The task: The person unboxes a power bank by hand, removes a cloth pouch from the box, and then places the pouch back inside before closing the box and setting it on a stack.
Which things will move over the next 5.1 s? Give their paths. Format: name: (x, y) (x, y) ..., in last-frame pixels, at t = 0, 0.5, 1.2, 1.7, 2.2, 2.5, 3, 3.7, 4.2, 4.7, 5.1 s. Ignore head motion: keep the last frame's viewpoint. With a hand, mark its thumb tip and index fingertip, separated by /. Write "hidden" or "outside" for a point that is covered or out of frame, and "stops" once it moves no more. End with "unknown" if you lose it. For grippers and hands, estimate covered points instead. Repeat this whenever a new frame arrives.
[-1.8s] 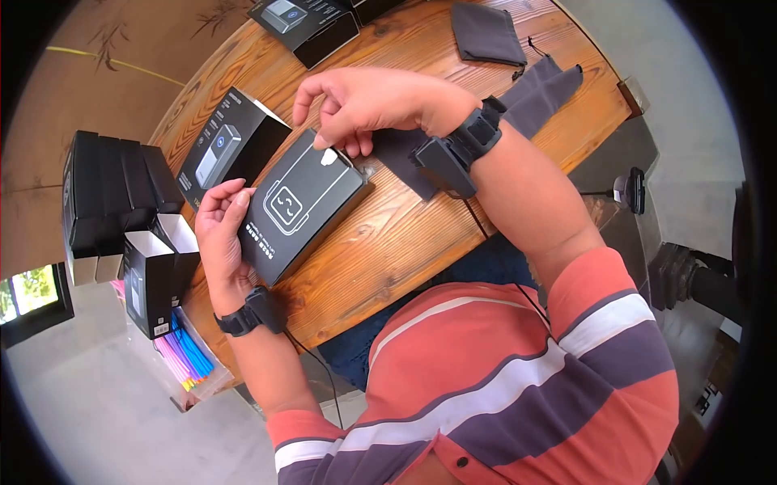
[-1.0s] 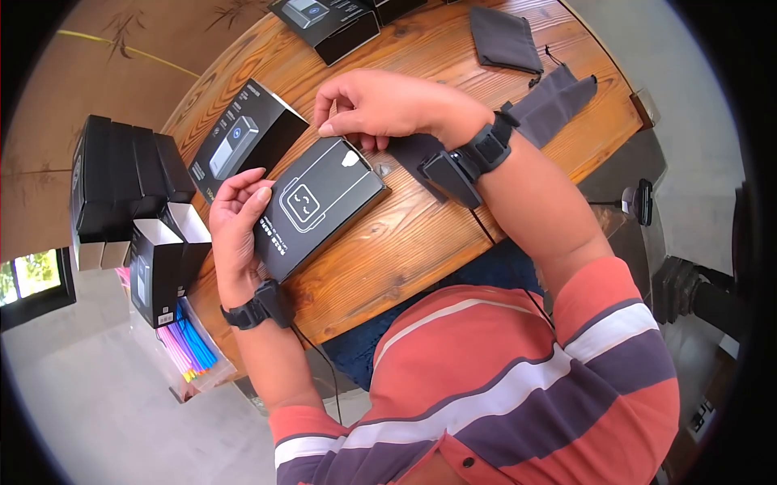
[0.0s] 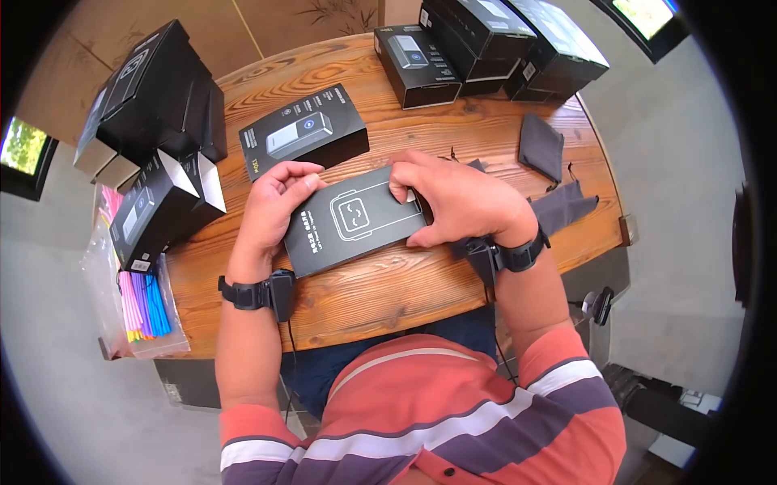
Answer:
black box with smiley power bank drawing: (357, 219) (405, 45) (418, 40) stops
left hand: (312, 177)/(317, 170) (276, 151)/(317, 168) (289, 154)/(320, 168) (292, 154)/(320, 169) (314, 166)/(326, 172) (312, 167)/(323, 172) (314, 168)/(324, 171) stops
right hand: (417, 241)/(410, 195) (411, 81)/(459, 63) (411, 74)/(459, 57) (443, 80)/(478, 68) (579, 175)/(578, 176) (548, 147)/(548, 142) (465, 64)/(458, 53) (461, 63)/(461, 63) (444, 67)/(445, 61) (446, 65)/(446, 57) (477, 76)/(476, 62)

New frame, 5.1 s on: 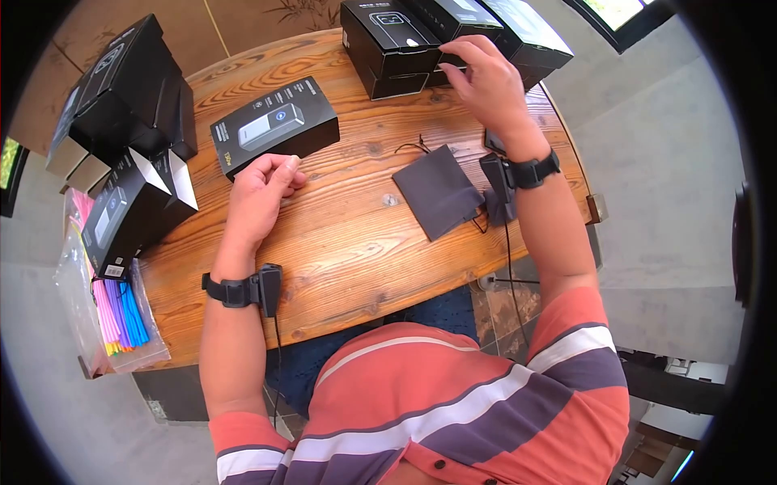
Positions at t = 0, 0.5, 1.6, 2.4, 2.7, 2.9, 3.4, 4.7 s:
gray cloth drawstring pouch: (437, 192) (437, 192) (352, 192) (334, 197) (355, 188) (352, 195) (344, 201) (346, 202)
left hand: (293, 160)/(300, 164) (291, 159)/(299, 164) (321, 192)/(318, 157) (256, 151)/(289, 144) (308, 211)/(309, 168) (310, 214)/(310, 177) (294, 190)/(287, 174) (263, 158)/(267, 164)
right hand: (447, 65)/(446, 51) (550, 140)/(552, 135) (349, 175)/(330, 143) (376, 168)/(357, 150) (387, 153)/(372, 133) (385, 162)/(369, 141) (376, 155)/(373, 146) (377, 149)/(394, 143)

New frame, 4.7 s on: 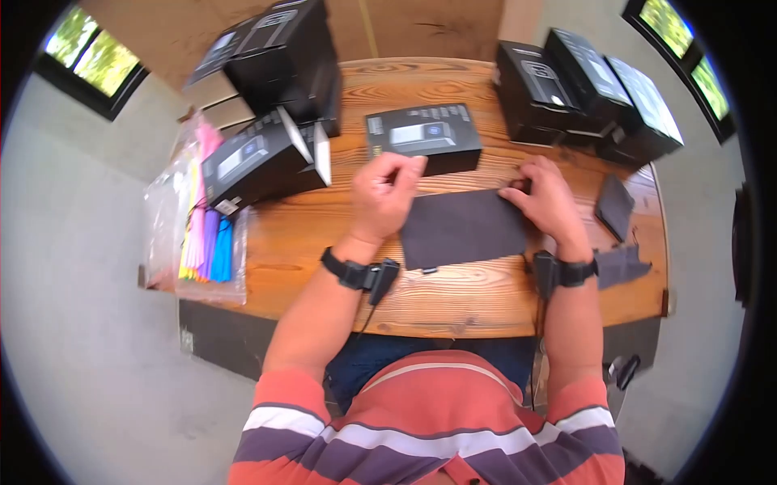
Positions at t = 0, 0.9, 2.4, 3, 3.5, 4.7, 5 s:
gray cloth drawstring pouch: (465, 227) (462, 227) (474, 231) (467, 229) (467, 230) (458, 212) (460, 213)
left hand: (416, 163)/(417, 169) (422, 162)/(416, 173) (459, 242)/(453, 232) (444, 262)/(435, 237) (447, 262)/(434, 244) (405, 192)/(400, 186) (406, 198)/(400, 193)

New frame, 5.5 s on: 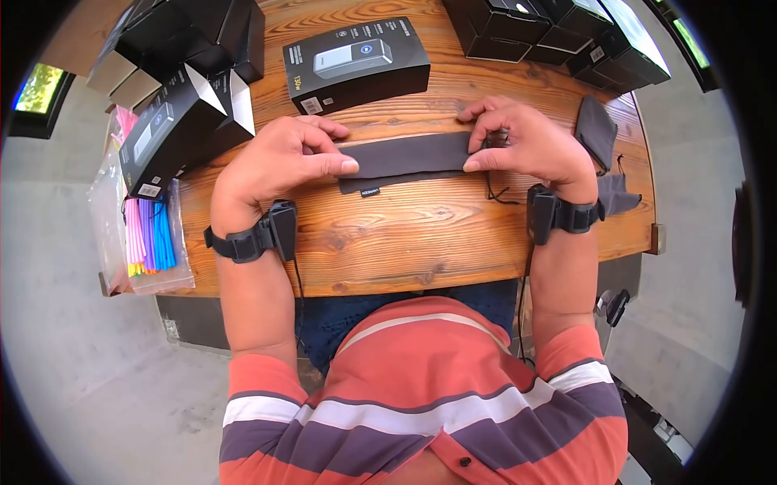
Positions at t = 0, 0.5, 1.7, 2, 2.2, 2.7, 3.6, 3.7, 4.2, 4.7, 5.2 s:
gray cloth drawstring pouch: (407, 160) (412, 159) (408, 159) (410, 158) (413, 156) (419, 160) (486, 142) (508, 109) stops
black box with smiley power bank drawing: (168, 22) (168, 22) (168, 22) (168, 22) (168, 22) (168, 22) outside (253, 2) (382, 112) (427, 140) (390, 183)
left hand: (345, 171)/(340, 162) (356, 179)/(346, 143) (296, 74)/(266, 69) (310, 79)/(270, 61) (301, 76)/(264, 59) (203, 9)/outside (200, 40)/outside (214, 81)/(166, 5) (442, 198)/(481, 161) (466, 252)/(503, 159) (370, 242)/(387, 132)
right hand: (478, 163)/(478, 150) (482, 159)/(473, 133) (458, 121)/(470, 113) (460, 153)/(464, 118) (458, 148)/(465, 118) (456, 123)/(468, 116) (520, 121)/(518, 110) (541, 87)/(539, 78) (459, 102)/(425, 63) (460, 105)/(423, 83) (432, 133)/(411, 133)

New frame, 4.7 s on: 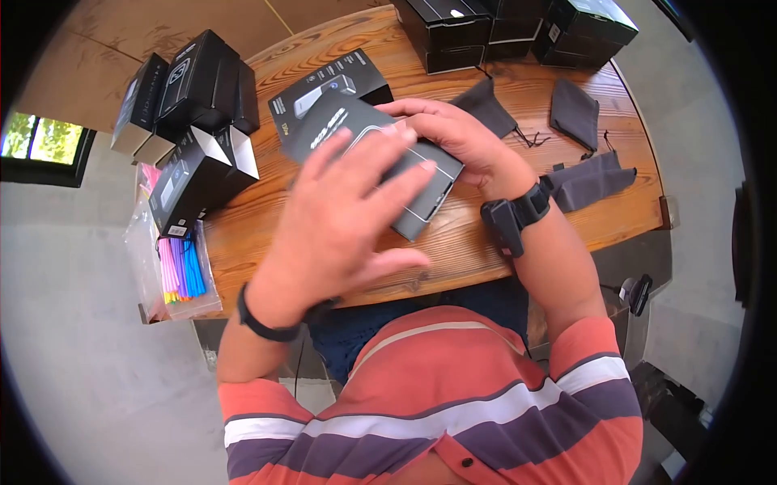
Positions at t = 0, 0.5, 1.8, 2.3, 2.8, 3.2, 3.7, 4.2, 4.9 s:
gray cloth drawstring pouch: (476, 112) (476, 112) (476, 112) (476, 112) (476, 112) (476, 112) (476, 112) (440, 132) (441, 129)
black box with smiley power bank drawing: (374, 164) (357, 204) (342, 193) (339, 207) (336, 200) (337, 200) (340, 205) (343, 195) (342, 188)
left hand: (417, 254)/(425, 166) (349, 257)/(344, 163) (374, 232)/(351, 145) (190, 265)/(144, 202) (210, 234)/(191, 208) (314, 244)/(303, 207) (331, 246)/(313, 231) (337, 237)/(314, 176) (340, 224)/(313, 176)
right hand: (399, 126)/(372, 113) (380, 156)/(370, 159) (386, 165)/(362, 133) (396, 169)/(363, 162) (401, 155)/(391, 160) (418, 155)/(400, 163) (398, 181)/(383, 156) (471, 91)/(477, 64) (482, 90)/(484, 85)

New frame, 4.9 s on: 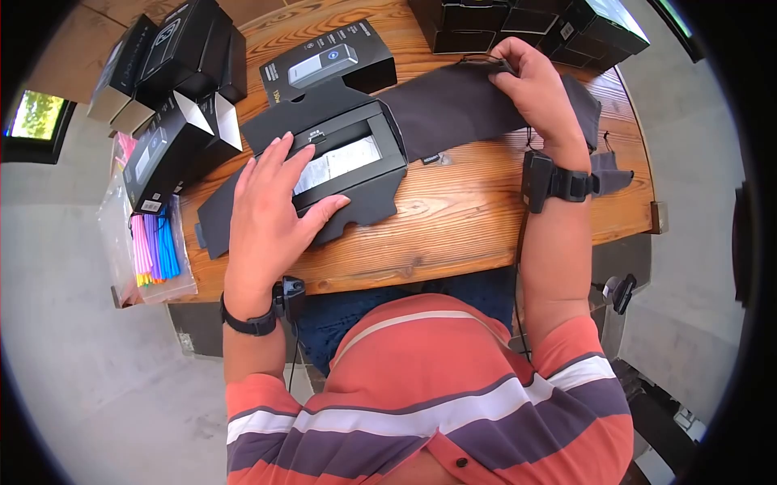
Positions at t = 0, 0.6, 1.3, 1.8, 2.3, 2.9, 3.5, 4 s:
gray cloth drawstring pouch: (455, 107) (546, 113) (528, 169) (520, 179) (524, 185) (517, 186) (524, 185) (546, 185)
left hand: (332, 201)/(307, 147) (429, 183)/(339, 65) (478, 173)/(473, 163) (451, 178)/(459, 165) (451, 196)/(466, 187) (455, 206)/(468, 192) (484, 196)/(474, 174) (495, 216)/(479, 205)
right hand: (494, 74)/(496, 69) (617, 90)/(626, 92) (564, 144)/(563, 123) (575, 154)/(567, 146) (570, 171)/(569, 148) (575, 173)/(564, 159) (596, 154)/(587, 147) (604, 175)/(598, 169)

